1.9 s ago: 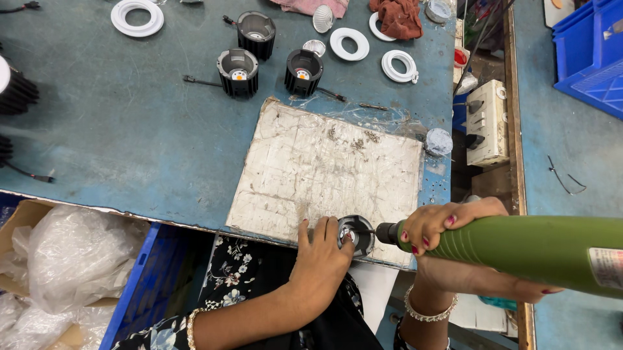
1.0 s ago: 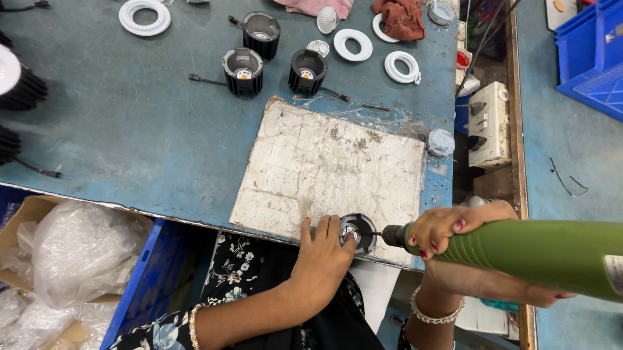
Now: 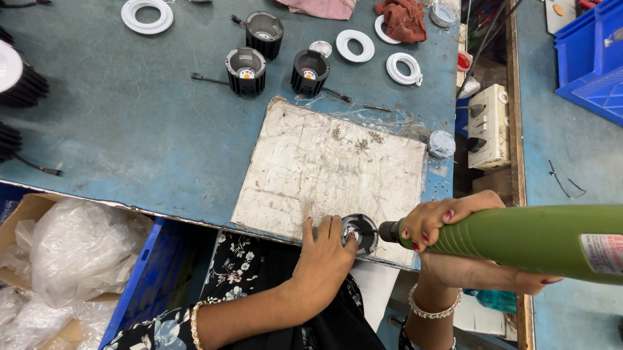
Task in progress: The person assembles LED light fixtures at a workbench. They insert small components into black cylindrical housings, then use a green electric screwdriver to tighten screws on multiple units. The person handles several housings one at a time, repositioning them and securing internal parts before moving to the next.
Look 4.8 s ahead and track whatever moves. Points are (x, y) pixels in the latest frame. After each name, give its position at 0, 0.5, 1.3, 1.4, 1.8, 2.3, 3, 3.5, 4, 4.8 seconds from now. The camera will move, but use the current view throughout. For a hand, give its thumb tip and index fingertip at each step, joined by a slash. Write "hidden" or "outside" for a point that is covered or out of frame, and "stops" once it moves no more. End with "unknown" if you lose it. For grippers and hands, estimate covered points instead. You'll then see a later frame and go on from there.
green electric screwdriver: (516, 239) (503, 229) (498, 206) (497, 207) (494, 190) (521, 206) (522, 225) (501, 230) (489, 263) (554, 155)
black finned LED housing: (360, 234) (360, 235) (360, 234) (360, 234) (360, 235) (354, 236) (350, 236) (351, 234) (351, 237) (344, 245)
left hand: (337, 258)/(347, 236) (341, 257)/(348, 237) (341, 257)/(349, 235) (340, 259)/(348, 239) (342, 254)/(352, 233) (354, 265)/(343, 214) (355, 263)/(360, 214) (354, 261)/(360, 211) (356, 265)/(360, 213) (357, 236)/(337, 217)
right hand: (565, 296)/(452, 228) (530, 282)/(438, 214) (506, 256)/(416, 199) (510, 254)/(417, 197) (393, 191)/(408, 191) (427, 190)/(437, 190) (428, 220)/(438, 212) (398, 236)/(405, 226) (383, 244)/(397, 236) (340, 276)/(363, 221)

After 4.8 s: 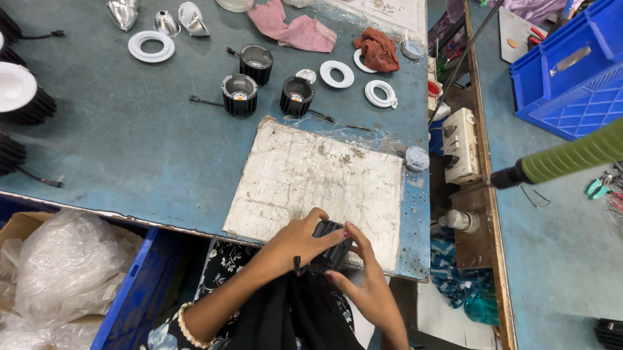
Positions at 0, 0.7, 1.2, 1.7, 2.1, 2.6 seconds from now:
black finned LED housing: (331, 246) (331, 219) stops
left hand: (343, 236)/(325, 222) (337, 242)/(335, 199) (332, 241)/(336, 199) (327, 237)/(336, 207) (327, 235)/(336, 206) (327, 236)/(338, 211)
right hand: (328, 273)/(348, 223) (345, 220)/(346, 201) (346, 210)/(346, 205) (334, 238)/(339, 228) (332, 242)/(338, 237) (336, 252)/(335, 237)

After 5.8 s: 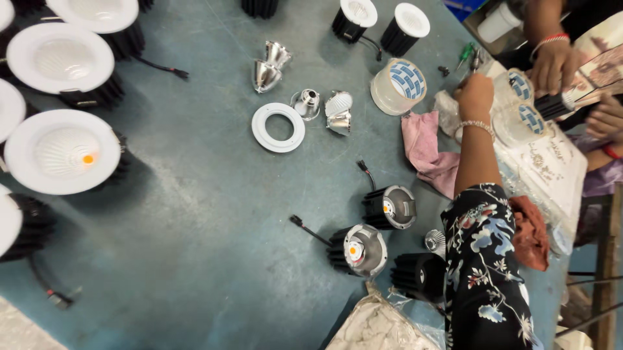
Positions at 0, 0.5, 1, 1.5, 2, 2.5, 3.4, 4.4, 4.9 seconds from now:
small black plastic clip: hidden hidden hidden hidden (443, 348) (451, 335) stops
right hand: (458, 80)/(458, 76) (450, 101)/(447, 93) (490, 66)/(490, 61) outside outside outside outside outside outside

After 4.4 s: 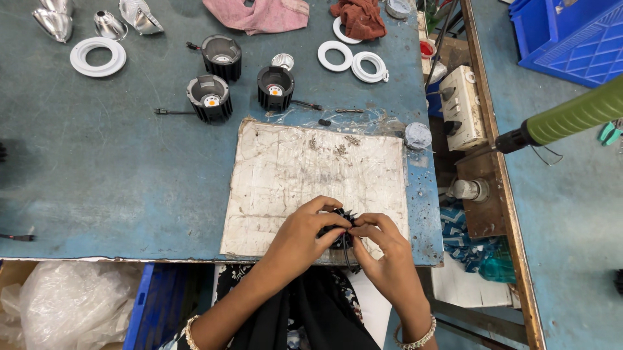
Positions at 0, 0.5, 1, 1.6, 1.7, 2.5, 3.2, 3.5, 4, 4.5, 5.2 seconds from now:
green electric screwdriver: (569, 117) (569, 117) (569, 117) (569, 117) (569, 117) (569, 117) (584, 122) (600, 130) (557, 140) (523, 122) (523, 122)
tiny metal screw: hidden hidden hidden (363, 156) (372, 168) (427, 180) (390, 181) hidden hidden hidden hidden
right hand: (353, 241)/(352, 231) (374, 176)/(370, 166) (355, 155)/(353, 148) (365, 160)/(367, 154) (375, 172)/(376, 164) (428, 183)/(429, 180) (394, 180)/(392, 179) (406, 178)/(415, 183) (415, 180)/(431, 178) (417, 268)/(411, 272) (433, 292)/(429, 287)

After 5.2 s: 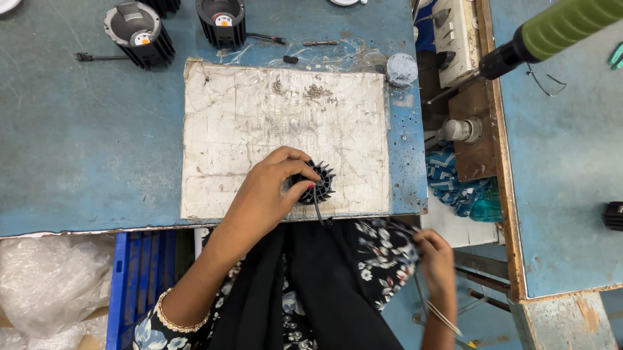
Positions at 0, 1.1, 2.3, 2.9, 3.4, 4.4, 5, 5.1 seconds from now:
green electric screwdriver: (565, 24) outside (591, 86) (579, 89) (558, 100) (539, 109) (519, 139) (517, 140)
black finned LED housing: (312, 182) (313, 195) (314, 198) (321, 195) (318, 196) (310, 197) stops
left hand: (313, 186)/(315, 178) (315, 197)/(316, 188) (339, 191)/(335, 174) (353, 194)/(355, 177) (354, 188)/(349, 181) (327, 192)/(328, 176) (323, 194)/(322, 186) (324, 195)/(322, 187)
right hand: (418, 242)/(414, 238) outside outside/(555, 79) outside/(580, 68) outside/(583, 70) outside/(552, 86) outside/(528, 119) outside/(526, 113)

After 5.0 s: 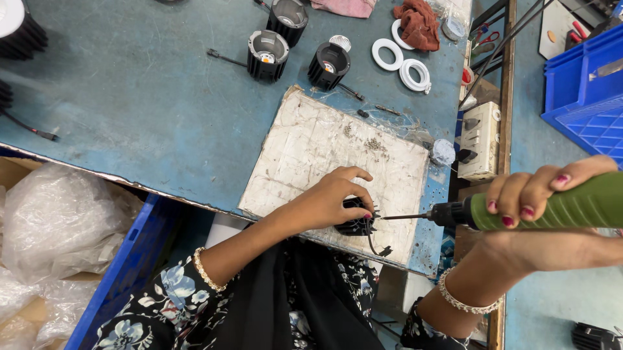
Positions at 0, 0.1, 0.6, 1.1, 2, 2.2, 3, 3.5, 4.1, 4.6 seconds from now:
green electric screwdriver: (555, 206) (554, 207) (546, 210) (539, 236) (533, 226) (531, 227) (536, 225) (536, 220) stops
right hand: outside/(556, 199) outside/(557, 194) outside/(532, 207) (610, 314)/(496, 234) (608, 298)/(499, 224) (603, 297)/(499, 226) (619, 295)/(512, 223) (621, 289)/(516, 216) (622, 283)/(521, 215) outside/(520, 217)

